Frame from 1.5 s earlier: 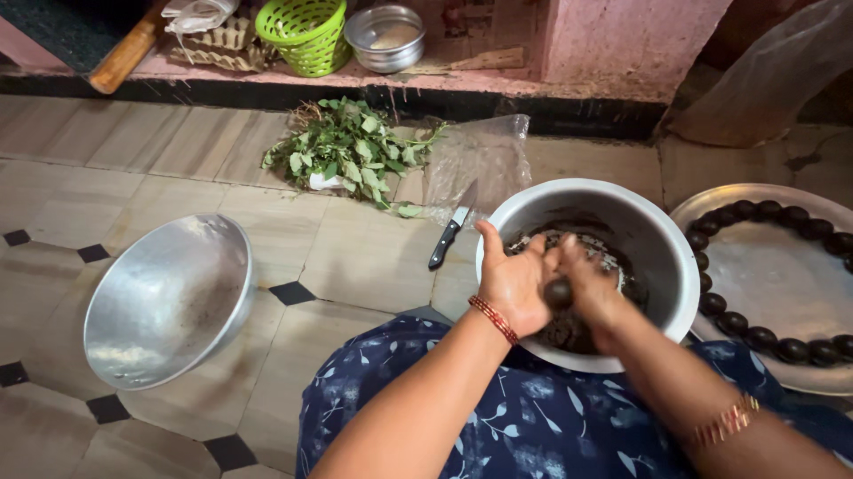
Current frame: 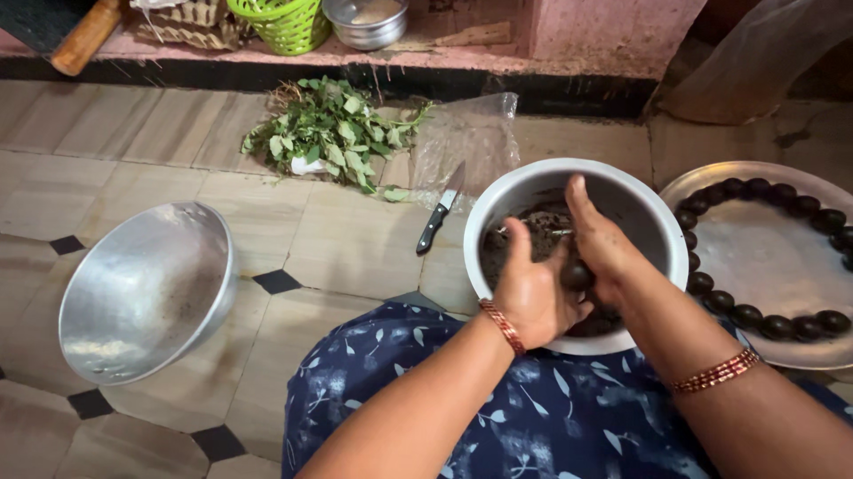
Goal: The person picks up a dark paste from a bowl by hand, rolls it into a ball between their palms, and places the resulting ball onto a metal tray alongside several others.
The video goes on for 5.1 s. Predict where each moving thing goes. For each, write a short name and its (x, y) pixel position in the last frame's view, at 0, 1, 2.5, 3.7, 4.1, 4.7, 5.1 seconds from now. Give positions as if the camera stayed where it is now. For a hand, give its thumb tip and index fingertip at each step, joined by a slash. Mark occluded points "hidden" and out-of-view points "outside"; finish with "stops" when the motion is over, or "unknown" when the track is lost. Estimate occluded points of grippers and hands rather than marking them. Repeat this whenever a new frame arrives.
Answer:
dark paste ball: (576, 275) (550, 287) (558, 287) (542, 299) (541, 291) (561, 280) (550, 292)
left hand: (498, 225)/(587, 231) (503, 227)/(574, 232) (474, 215)/(562, 220) (491, 213)/(591, 238) (494, 224)/(589, 242) (477, 217)/(570, 224) (467, 214)/(551, 225)
right hand: (577, 187)/(563, 208) (564, 206)/(541, 230) (566, 221)/(564, 225) (564, 227)/(555, 228) (563, 217)/(548, 224) (574, 207)/(572, 218) (565, 235)/(567, 229)

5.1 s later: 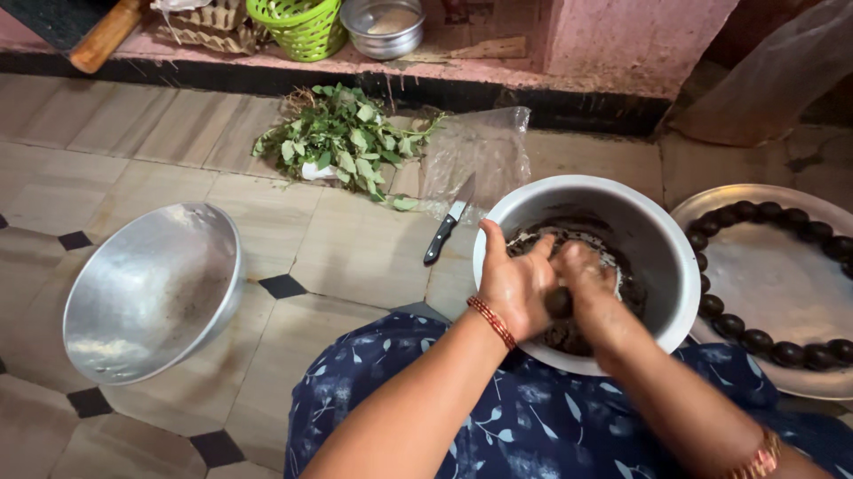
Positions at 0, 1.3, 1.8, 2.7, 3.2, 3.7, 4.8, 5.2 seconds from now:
dark paste ball: (558, 302) (658, 239) outside outside outside hidden outside outside
left hand: (478, 221)/(560, 235) (462, 202)/(488, 175) (522, 199)/(530, 180) (538, 209)/(543, 192) (538, 209)/(543, 190) (522, 195)/(529, 181) (492, 240)/(496, 235) (499, 257)/(495, 233)
right hand: (577, 246)/(576, 240) (685, 210)/(638, 222) outside outside (852, 312)/outside (832, 220)/(846, 194) (627, 335)/(630, 320) (640, 331)/(638, 315)

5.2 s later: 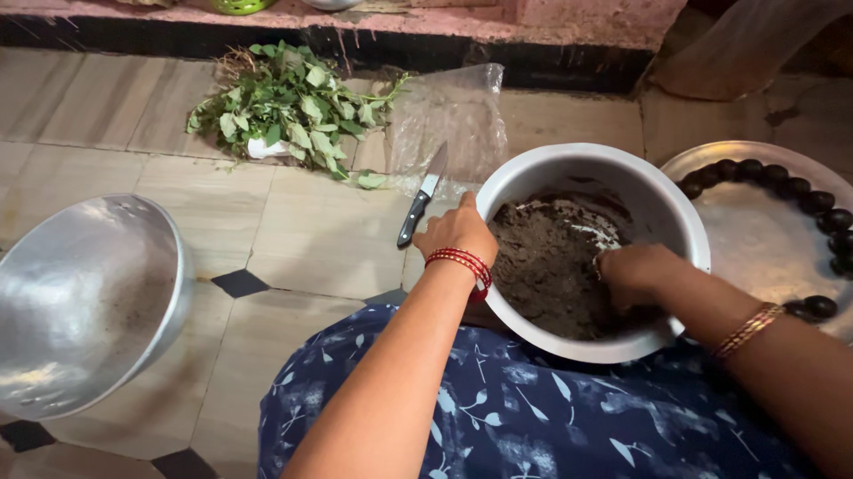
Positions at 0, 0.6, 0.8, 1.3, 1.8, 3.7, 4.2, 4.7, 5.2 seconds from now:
dark paste ball: hidden (601, 254) (608, 252) (585, 247) (629, 226) (594, 242) (631, 238) (623, 222) (580, 234)
left hand: (477, 236)/(471, 210) (469, 228)/(472, 207) (479, 222)/(470, 193) (522, 237)/(513, 194) (520, 235)/(513, 198) unknown
right hand: (622, 299)/(618, 283) (593, 249)/(590, 243) (583, 237)/(579, 236) (601, 188)/(582, 228) (621, 179)/(608, 208) (580, 200)/(570, 224) (615, 176)/(628, 220) (622, 187)/(599, 205) (603, 190)/(587, 217)

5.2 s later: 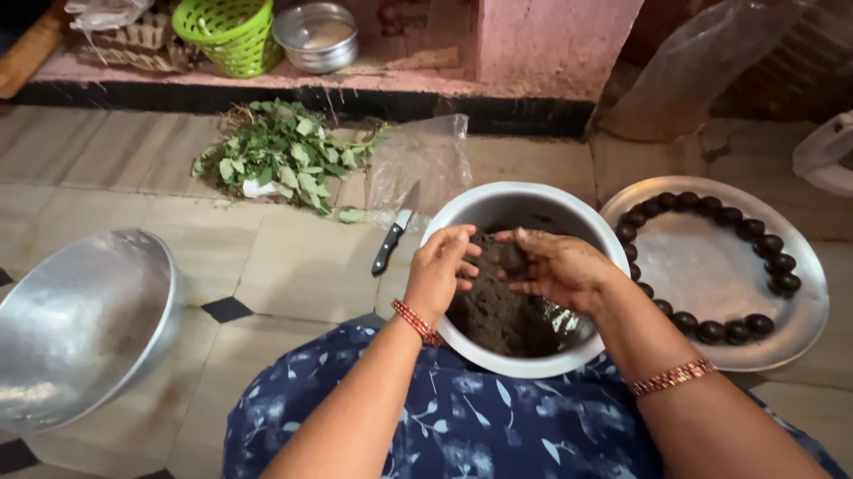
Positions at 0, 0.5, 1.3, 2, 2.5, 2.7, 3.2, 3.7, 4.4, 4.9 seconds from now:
dark paste ball: (514, 259) (545, 261) (513, 277) (527, 271) (526, 276) (522, 270) (519, 279) (504, 287) (509, 262) (543, 262)
left hand: (462, 236)/(473, 236) (455, 228)/(474, 226) (445, 228)/(469, 229) (438, 228)/(463, 228) (439, 225)/(463, 226) (441, 221)/(466, 223) (440, 224)/(466, 226) (441, 224)/(467, 227) (440, 225)/(456, 234) (441, 228)/(450, 251)
right hand: (532, 221)/(520, 244) (542, 200)/(549, 252) (507, 243)/(501, 255) (508, 254)/(502, 251) (510, 260)/(498, 249) (501, 270)/(496, 252) (502, 268)/(498, 262) (494, 246)/(497, 262) (526, 229)/(521, 241) (544, 199)/(549, 248)

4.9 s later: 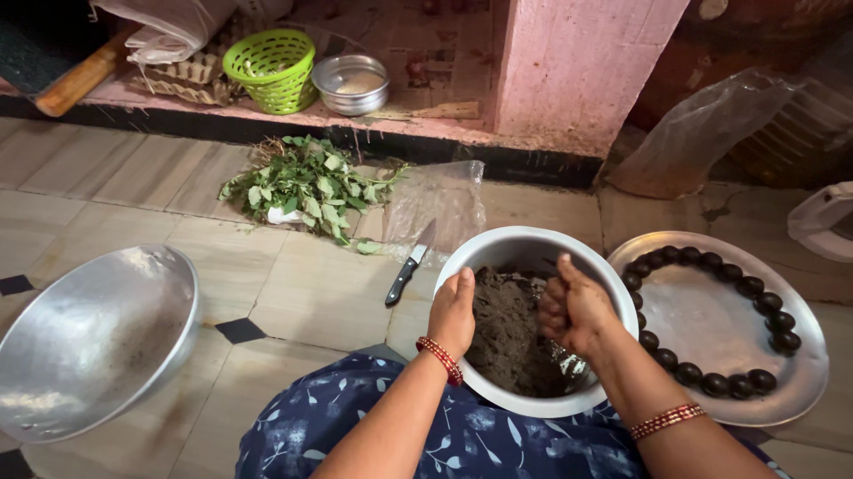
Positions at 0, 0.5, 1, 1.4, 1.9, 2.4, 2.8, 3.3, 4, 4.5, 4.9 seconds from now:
dark paste ball: (562, 307) (564, 297) (571, 293) (546, 290) (563, 304) (579, 299) (578, 285) (576, 277) (582, 282) (563, 282) (580, 302)
left hand: (467, 268)/(471, 290) (483, 277)/(490, 274) (488, 275)/(499, 274) (488, 277)/(498, 276) (490, 278)/(500, 279) (489, 280)/(499, 280) (489, 278)/(500, 279) (491, 279)/(501, 281) stops
right hand: (565, 247)/(569, 294) (562, 243)/(568, 288) (580, 250)/(560, 279) (560, 260)/(544, 282) (565, 248)/(562, 290) (587, 240)/(585, 287) (593, 248)/(565, 267) (582, 248)/(552, 266) (595, 245)/(568, 268) (575, 253)/(559, 272) (581, 240)/(586, 286)

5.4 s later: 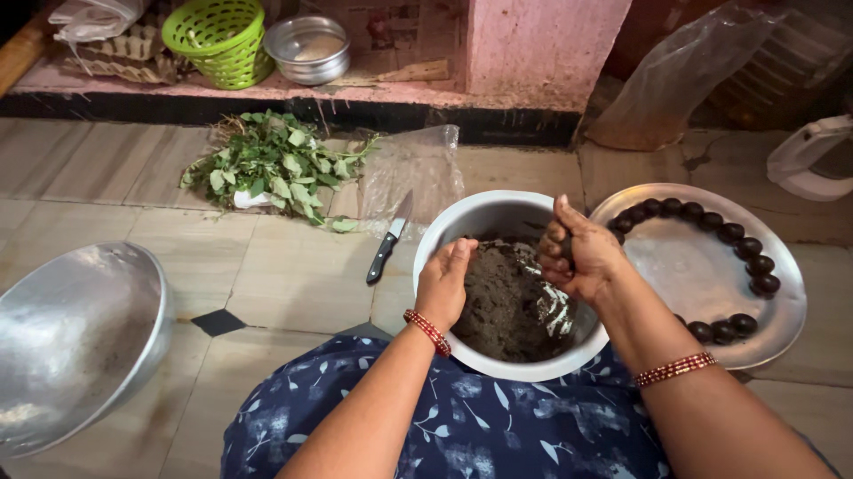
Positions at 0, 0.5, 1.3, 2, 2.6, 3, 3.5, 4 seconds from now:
dark paste ball: (565, 249) (552, 249) (554, 255) (536, 267) (537, 272) (541, 260) (539, 257) (516, 264)
right hand: (563, 196)/(557, 233) (558, 204)/(538, 232) (551, 198)/(556, 241) (529, 208)/(536, 253) (526, 214)/(533, 254) (542, 213)/(530, 247) (530, 223)/(517, 249) (525, 228)/(517, 252)

